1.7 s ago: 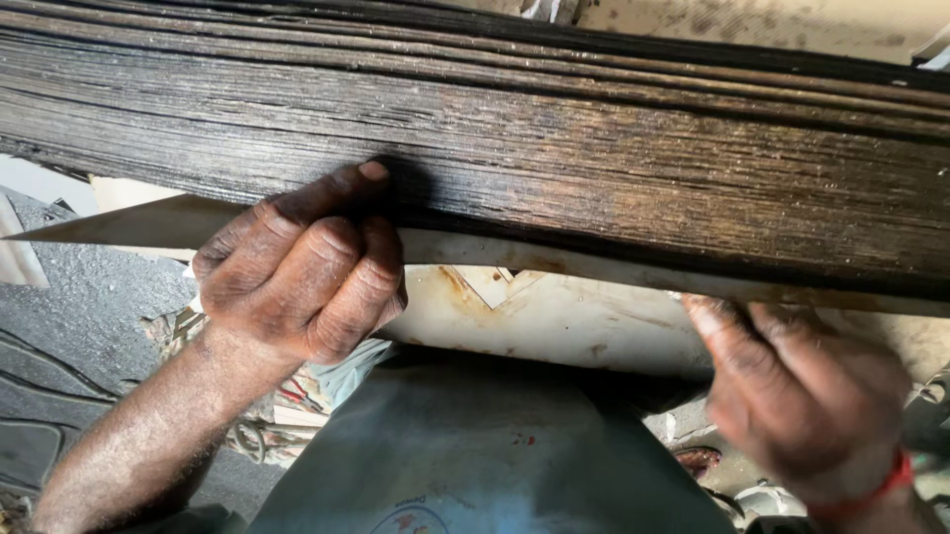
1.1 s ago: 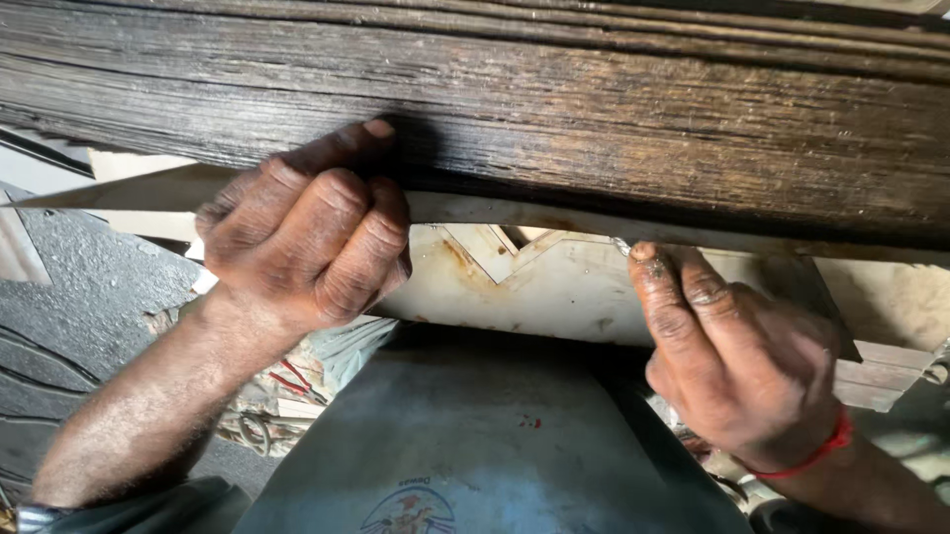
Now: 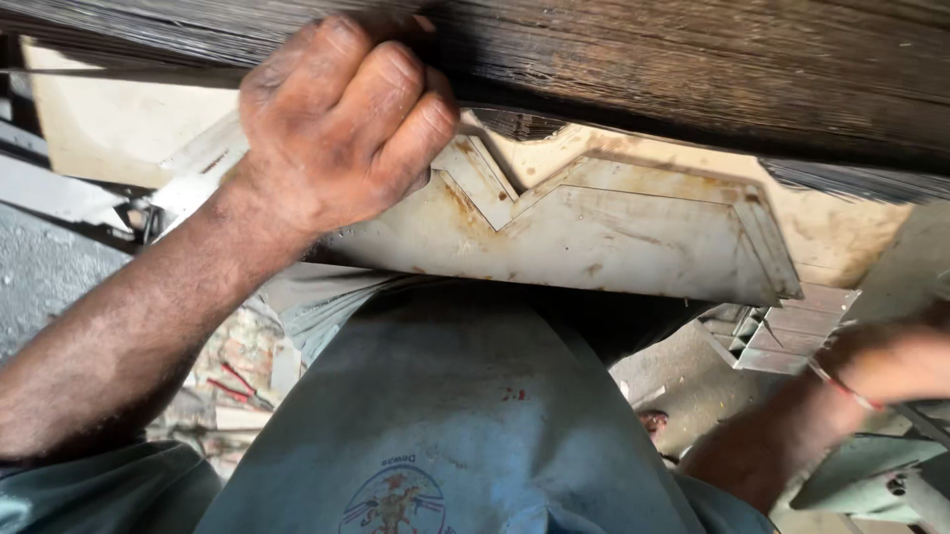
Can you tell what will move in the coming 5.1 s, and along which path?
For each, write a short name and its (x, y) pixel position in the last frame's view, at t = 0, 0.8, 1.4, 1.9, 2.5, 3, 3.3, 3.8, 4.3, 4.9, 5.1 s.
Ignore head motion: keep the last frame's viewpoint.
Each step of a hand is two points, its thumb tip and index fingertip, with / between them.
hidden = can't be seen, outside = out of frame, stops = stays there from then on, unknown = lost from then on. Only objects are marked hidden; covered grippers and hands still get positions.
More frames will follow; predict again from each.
long thin steel lamination sheet: (497, 107) (529, 107) (514, 117) (521, 123) (512, 95) (503, 98) hidden hidden hidden hidden hidden
left hand: (399, 81)/(416, 94) (388, 167)/(426, 106) (365, 105)/(366, 136) (347, 94)/(350, 128) (376, 102)/(367, 100) (382, 110)/(370, 104) (326, 105)/(286, 75) (257, 102)/(226, 68) (254, 101)/(222, 72) (260, 137)/(240, 83) (260, 86)/(247, 53)
right hand: (937, 285)/(938, 274) (861, 183)/(907, 182) (825, 180)/(848, 194) (803, 179)/(824, 191) (610, 172)/(638, 173) (608, 120)/(621, 126) (627, 136)/(654, 143) (627, 152)/(691, 121) (631, 141)/(698, 125) (601, 121)/(688, 95) (596, 105)/(695, 58)

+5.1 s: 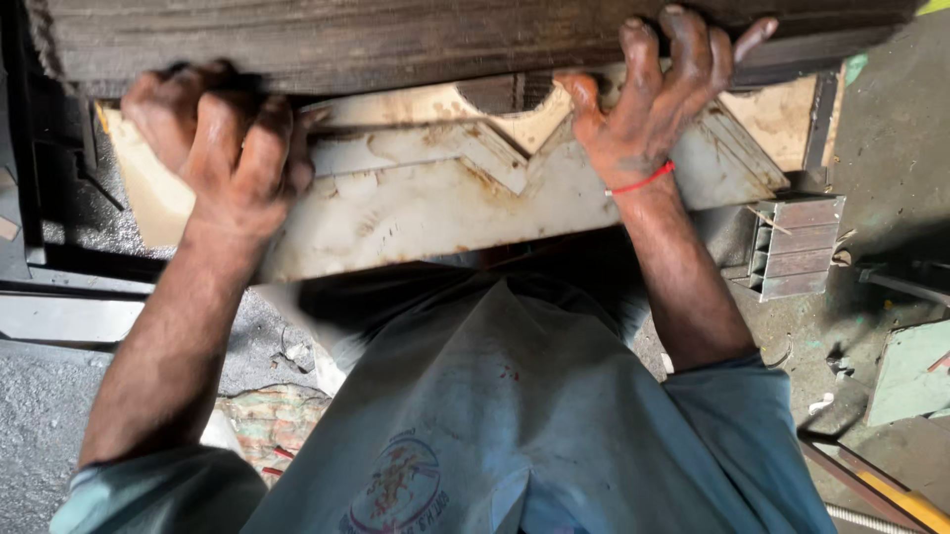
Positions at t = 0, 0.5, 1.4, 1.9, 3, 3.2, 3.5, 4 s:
small knife: hidden hidden hidden hidden (818, 214) (710, 148) (707, 157) (705, 126)
left hand: (299, 122)/(285, 98) (268, 84)/(264, 96) (250, 104)/(247, 117) (260, 127)/(230, 130) (224, 119)/(192, 129) (231, 124)/(199, 129) (234, 135)/(200, 140) (226, 136)/(208, 152)
right hand: (563, 67)/(628, 7) (574, 39)/outside (732, 63)/(781, 29) (689, 74)/(723, 53) (813, 229)/(839, 196) (719, 183)/(722, 156) (717, 176)/(718, 154) (718, 143)/(712, 123)

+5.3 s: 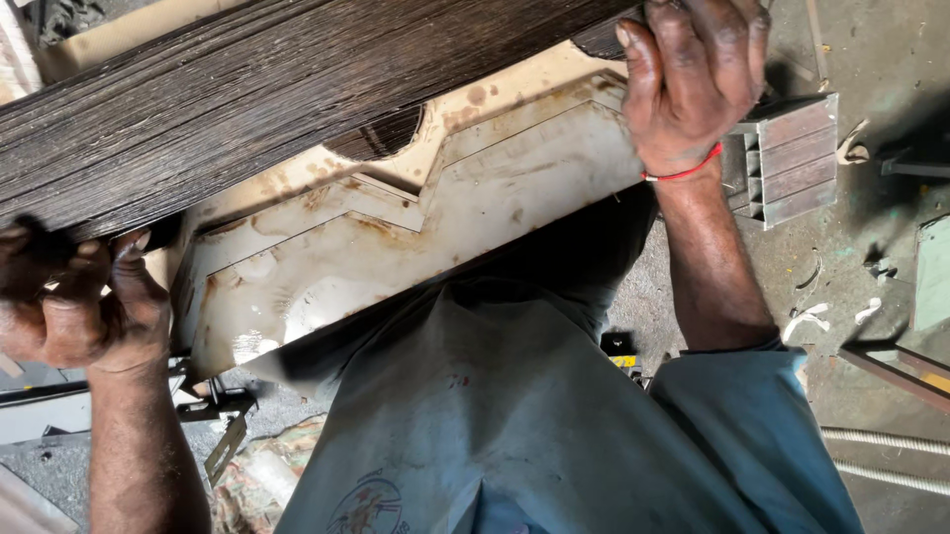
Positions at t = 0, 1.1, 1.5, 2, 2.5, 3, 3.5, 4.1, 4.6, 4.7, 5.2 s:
notched grey steel lamination sheet: (430, 251) (430, 251) (430, 251) (430, 251) (430, 251) (439, 238) (316, 268) (241, 244) (262, 234) (257, 233) (185, 217)
left hand: (135, 244)/(107, 262) (150, 254)/(122, 259) (161, 242)/(138, 260) (180, 231)/(124, 237) (185, 230)/(130, 245) (359, 342)/(340, 270) (198, 317)/(173, 313) (118, 240)/(11, 258) (145, 221)/outside (142, 217)/outside (117, 253)/outside
right hand: (618, 32)/(641, 7) (567, 86)/(595, 48) (498, 101)/(538, 63) (464, 113)/(520, 32) (443, 103)/(474, 21) (496, 255)/(450, 201) (353, 238)/(328, 217) (273, 233)/(245, 227) (300, 264)/(260, 247) (302, 266)/(261, 251) (224, 228)/(174, 198)

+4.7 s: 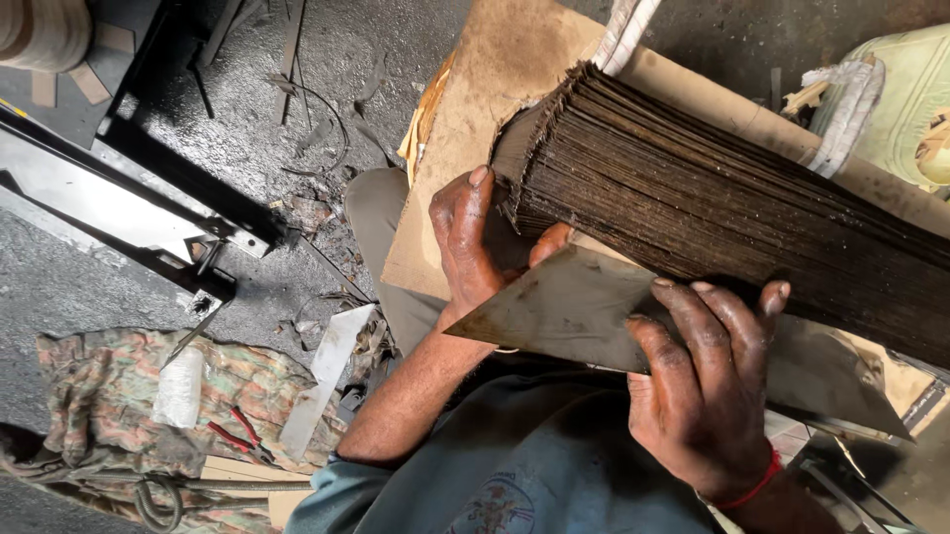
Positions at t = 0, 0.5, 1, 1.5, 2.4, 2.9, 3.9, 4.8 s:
notched grey steel lamination sheet: (690, 334) (711, 308) (699, 295) (690, 289) (663, 271) (714, 289) (740, 303) (854, 356)
left hand: (565, 217)/(480, 176) (537, 236)/(428, 211) (537, 240)/(470, 221) (546, 235)/(498, 224) (562, 220)/(483, 179) (485, 188)/(487, 182) (483, 202)/(447, 157) (766, 319)/(789, 333)
right hand: (644, 354)/(637, 325) (695, 323)/(699, 281) (692, 308)/(700, 277) (717, 293)/(729, 268) (687, 267)/(693, 228) (803, 326)/(865, 336) (850, 338)/(878, 337) unknown

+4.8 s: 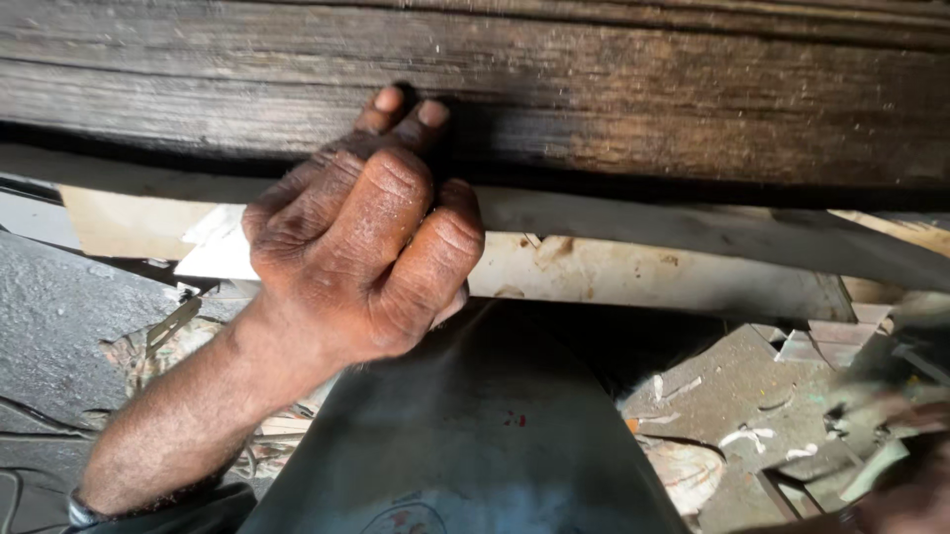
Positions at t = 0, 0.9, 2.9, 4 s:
notched grey steel lamination sheet: (534, 211) (547, 221) (448, 162) (473, 176)
left hand: (434, 187)/(442, 201) (494, 232)/(445, 197) (195, 151)/(101, 128) (283, 178)/(208, 160)

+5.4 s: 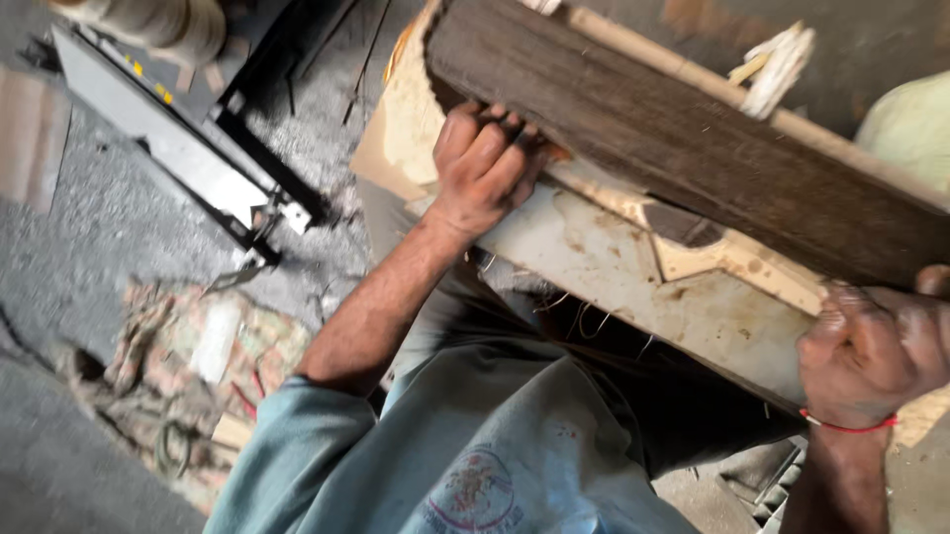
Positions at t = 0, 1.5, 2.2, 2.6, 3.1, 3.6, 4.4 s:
stained grey steel lamination sheet: (650, 304) (650, 304) (650, 304) (650, 304) (650, 304) (634, 311) (637, 321)
left hand: (543, 151)/(529, 132) (580, 192)/(561, 92) (580, 219)/(556, 228) (590, 247)/(572, 239) (647, 223)/(617, 213) (549, 322)/(632, 270) (584, 313)/(658, 288)
right hand: (835, 308)/(831, 300) (888, 325)/(918, 323) (834, 359)/(893, 337) (858, 405)/(870, 361) (761, 342)/(891, 347) (642, 355)/(659, 280) (632, 361)/(667, 287)

